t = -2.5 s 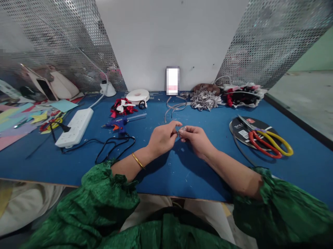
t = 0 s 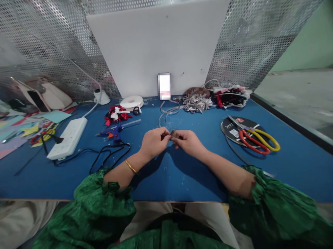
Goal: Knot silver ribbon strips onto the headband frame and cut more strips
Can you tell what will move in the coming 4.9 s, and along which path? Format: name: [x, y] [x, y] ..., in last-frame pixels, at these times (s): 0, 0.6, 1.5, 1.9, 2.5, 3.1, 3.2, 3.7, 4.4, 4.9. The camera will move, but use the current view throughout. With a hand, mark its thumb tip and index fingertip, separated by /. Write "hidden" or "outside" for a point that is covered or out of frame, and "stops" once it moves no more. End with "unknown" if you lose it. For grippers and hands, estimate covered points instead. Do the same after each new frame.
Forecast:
left hand: [169, 136]/[169, 138] [168, 132]/[169, 134] [171, 135]/[169, 135] [168, 130]/[166, 134] [169, 131]/[168, 136] [170, 132]/[168, 136] [170, 132]/[168, 136] [175, 134]/[171, 139] stops
right hand: [172, 138]/[173, 144] [172, 138]/[172, 143] [173, 135]/[171, 138] [175, 134]/[174, 131] [178, 133]/[174, 130] [176, 133]/[173, 131] [177, 133]/[173, 131] [177, 132]/[178, 135] [173, 132]/[176, 139] [174, 129]/[178, 139]

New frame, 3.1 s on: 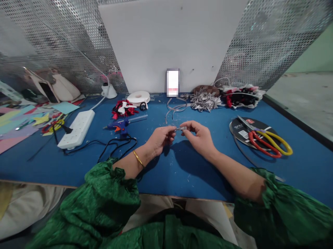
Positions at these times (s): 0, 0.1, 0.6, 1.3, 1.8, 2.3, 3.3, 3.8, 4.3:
left hand: [178, 128]/[175, 132] [178, 128]/[176, 132] [183, 131]/[179, 135] [181, 128]/[178, 134] [182, 129]/[179, 135] [179, 133]/[174, 139] [181, 131]/[175, 137] [182, 134]/[177, 140] [188, 150]/[177, 142]
right hand: [184, 130]/[181, 128] [185, 130]/[181, 128] [185, 129]/[185, 132] [182, 128]/[184, 136] [183, 126]/[186, 136] [180, 132]/[188, 139] [183, 128]/[186, 134] [181, 133]/[191, 136] [180, 134]/[181, 138]

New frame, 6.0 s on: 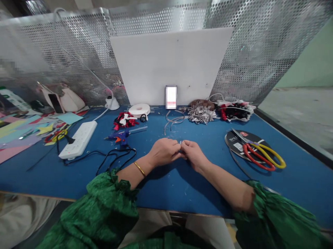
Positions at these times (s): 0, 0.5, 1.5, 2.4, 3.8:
left hand: [182, 155]/[175, 153] [184, 155]/[176, 153] [183, 152]/[175, 154] [181, 145]/[174, 149] [181, 143]/[174, 151]

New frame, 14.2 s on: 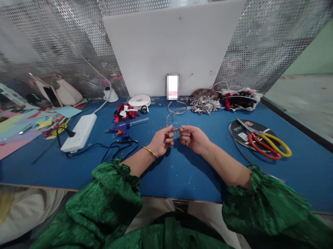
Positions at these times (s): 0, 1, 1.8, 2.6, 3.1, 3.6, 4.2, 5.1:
left hand: [173, 126]/[175, 130] [175, 126]/[171, 132] [177, 131]/[173, 132] [177, 130]/[174, 131] [178, 130]/[175, 133] [172, 120]/[175, 130] [175, 125]/[173, 129] [176, 130]/[174, 132]
right hand: [180, 127]/[183, 129] [175, 132]/[177, 133] [172, 133]/[177, 139] [171, 134]/[178, 141] [173, 134]/[176, 142] [175, 131]/[177, 138] [173, 131]/[175, 139] [176, 134]/[178, 141]

